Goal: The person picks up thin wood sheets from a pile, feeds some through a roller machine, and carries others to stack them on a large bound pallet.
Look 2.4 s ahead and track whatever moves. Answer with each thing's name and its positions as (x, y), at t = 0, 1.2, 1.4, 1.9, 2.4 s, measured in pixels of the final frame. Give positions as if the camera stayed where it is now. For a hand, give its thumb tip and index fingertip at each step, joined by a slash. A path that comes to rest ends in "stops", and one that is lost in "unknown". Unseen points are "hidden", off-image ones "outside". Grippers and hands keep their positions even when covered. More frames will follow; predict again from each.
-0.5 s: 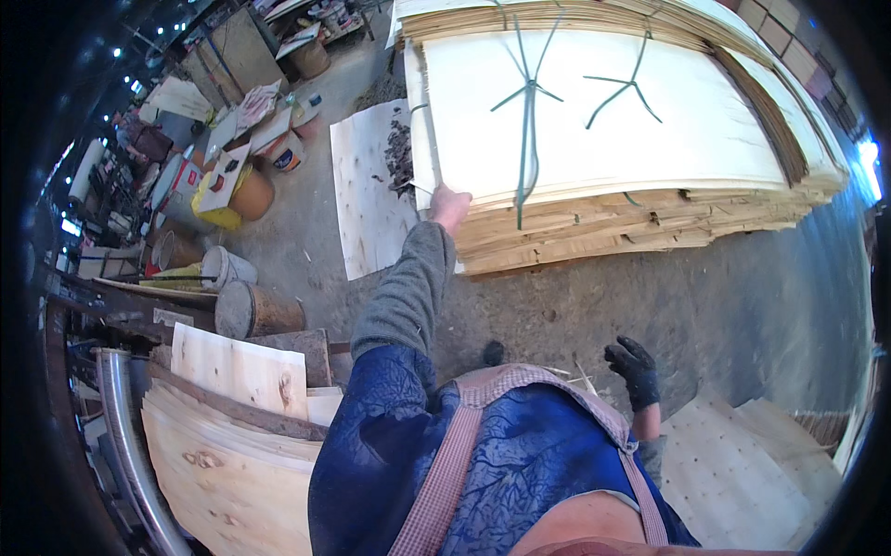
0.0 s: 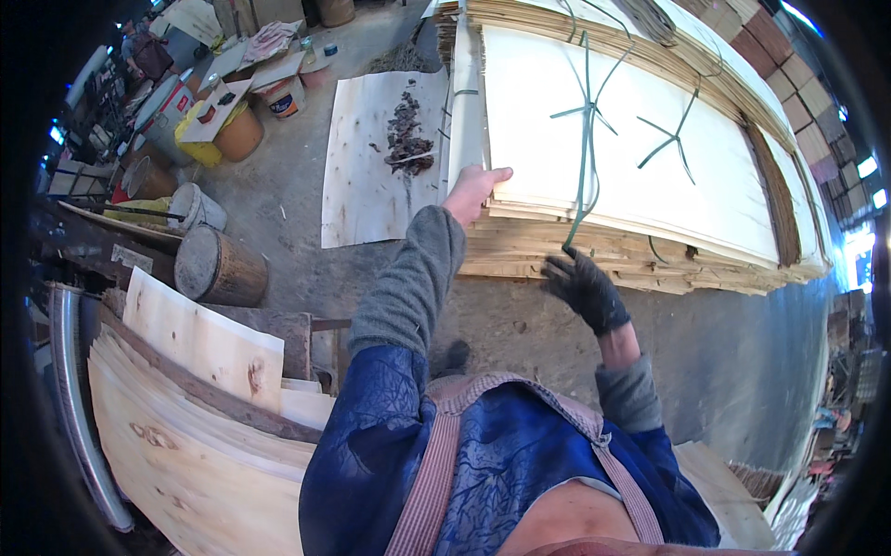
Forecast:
bundle of pale wood veneer sheets with green straps: (638, 150) (634, 318) (637, 342) (682, 404) (713, 484)
left hand: (509, 171)/(507, 176) (479, 224)/(471, 193) (498, 244)/(487, 225) (524, 374)/(530, 365) (580, 418)/(582, 410)
right hand: (561, 276)/(554, 258) (641, 438)/(635, 428) (659, 473)/(653, 466) (700, 512)/(699, 507) outside

